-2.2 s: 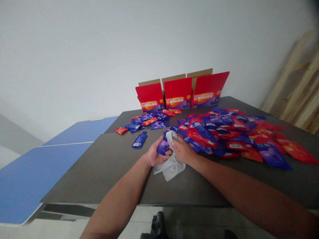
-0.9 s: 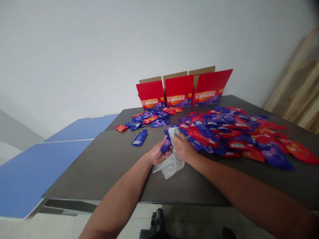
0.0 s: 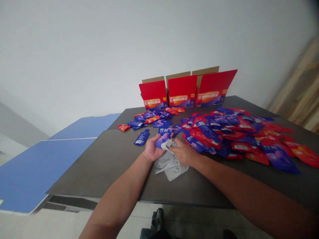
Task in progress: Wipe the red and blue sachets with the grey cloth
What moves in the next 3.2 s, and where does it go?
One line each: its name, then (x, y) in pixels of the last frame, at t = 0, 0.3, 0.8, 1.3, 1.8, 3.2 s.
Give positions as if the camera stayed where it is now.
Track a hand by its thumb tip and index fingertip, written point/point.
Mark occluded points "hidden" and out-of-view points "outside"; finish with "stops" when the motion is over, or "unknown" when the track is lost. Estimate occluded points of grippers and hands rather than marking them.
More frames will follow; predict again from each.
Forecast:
grey cloth: (172, 165) (174, 159) (173, 157) (172, 160) (175, 160) (175, 159)
blue sachet: (163, 138) (167, 144) (159, 137) (161, 136) (168, 144) (167, 143)
left hand: (162, 135)/(169, 132) (165, 139)/(169, 133) (157, 133)/(164, 131) (162, 134)/(167, 130) (166, 136)/(174, 139) (166, 135)/(173, 144)
right hand: (174, 151)/(165, 148) (178, 142)/(172, 136) (179, 138)/(175, 130) (174, 149)/(167, 147) (178, 143)/(172, 138) (178, 139)/(174, 133)

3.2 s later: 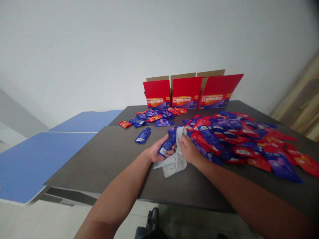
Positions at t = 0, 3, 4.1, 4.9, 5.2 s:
grey cloth: (175, 159) (167, 165) (168, 163) (173, 160) (172, 159)
blue sachet: (168, 143) (197, 146) stops
blue sachet: (144, 135) (144, 135) (161, 137) (165, 147) (163, 140)
left hand: (169, 135)/(174, 144) (190, 130)/(188, 128) (161, 132)/(165, 130) (166, 139)/(172, 139) (162, 132)/(171, 135)
right hand: (179, 139)/(176, 133) (169, 150)/(167, 145) (174, 152)/(165, 147) (179, 146)/(173, 137) (179, 144)/(174, 135)

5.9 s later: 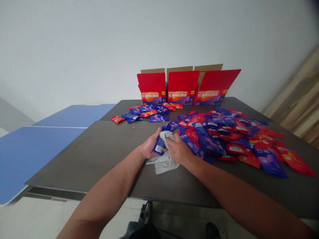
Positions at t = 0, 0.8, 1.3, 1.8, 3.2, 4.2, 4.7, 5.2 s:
grey cloth: (165, 159) (165, 158) (163, 160) (164, 159) (161, 162) (158, 156) (162, 158) (163, 162)
blue sachet: (160, 143) (156, 136) (160, 145) (157, 137) (207, 134) hidden hidden hidden
blue sachet: (170, 126) (170, 126) (170, 126) (170, 126) hidden hidden (152, 134) (158, 135)
left hand: (161, 129)/(170, 138) (155, 125)/(165, 131) (164, 130)/(168, 140) (159, 127)/(164, 136) (201, 130)/(205, 128) unknown
right hand: (169, 145)/(163, 137) (169, 144)/(163, 137) (166, 147)/(160, 140) (169, 140)/(168, 130) (165, 142)/(163, 136) (166, 143)/(163, 136) (170, 145)/(162, 138) (164, 153)/(157, 149)

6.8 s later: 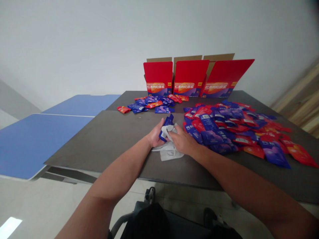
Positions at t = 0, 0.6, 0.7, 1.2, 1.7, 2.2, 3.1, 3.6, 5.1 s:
grey cloth: (169, 147) (174, 144) (173, 144) (169, 148) (173, 144) (174, 142) (170, 146) (174, 143) (176, 143)
left hand: (165, 119)/(172, 128) (167, 119)/(173, 130) (165, 119)/(172, 125) (163, 119)/(172, 118) (166, 134)/(174, 123) (160, 121)/(170, 119) (167, 122)/(171, 118) (169, 126)/(173, 122) (167, 121)/(175, 127)
right hand: (172, 138)/(165, 133) (179, 126)/(178, 118) (179, 127)/(177, 119) (174, 137)/(166, 132) (179, 131)/(175, 122) (181, 127)/(178, 119) (176, 136)/(168, 131) (181, 127)/(177, 120) (181, 127)/(179, 118)

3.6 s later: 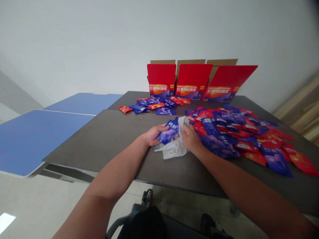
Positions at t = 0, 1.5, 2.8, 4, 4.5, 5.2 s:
grey cloth: (174, 145) (176, 145) (169, 147) hidden (165, 145) (164, 145)
blue sachet: (169, 131) (169, 132) (164, 127) (209, 140) stops
left hand: (170, 128)/(175, 124) (168, 123)/(177, 129) (166, 128)/(170, 126) (219, 134)/(222, 124) unknown
right hand: (182, 130)/(179, 122) (182, 129)/(180, 120) (176, 133)/(173, 124) unknown

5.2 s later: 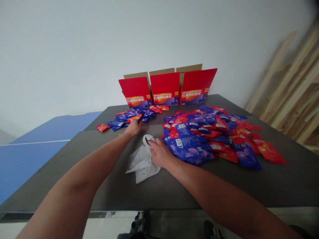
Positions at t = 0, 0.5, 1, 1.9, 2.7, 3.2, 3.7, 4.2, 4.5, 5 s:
grey cloth: (143, 161) (146, 165) (145, 168) (150, 166) (147, 167) (150, 164) (152, 161) (147, 167) (152, 160) (153, 157)
blue sachet: (142, 119) (136, 141) (140, 142) (143, 145) (143, 143) (145, 149) (141, 144) (141, 141) (142, 145) (138, 142)
left hand: (144, 123)/(143, 123) (134, 134)/(143, 134) (137, 133)/(148, 135) (143, 136)/(150, 143) (141, 135)/(149, 143) (147, 137)/(152, 147) (142, 139)/(148, 143) (139, 137)/(148, 132) (141, 147)/(149, 136) (135, 136)/(146, 135)
right hand: (151, 149)/(146, 141) (151, 153)/(144, 144) (150, 157)/(142, 148) (153, 151)/(148, 145) (151, 154)/(146, 151) (154, 148)/(149, 140) (157, 141)/(155, 133) (153, 155)/(143, 151) (157, 148)/(151, 139) (159, 142)/(157, 133)

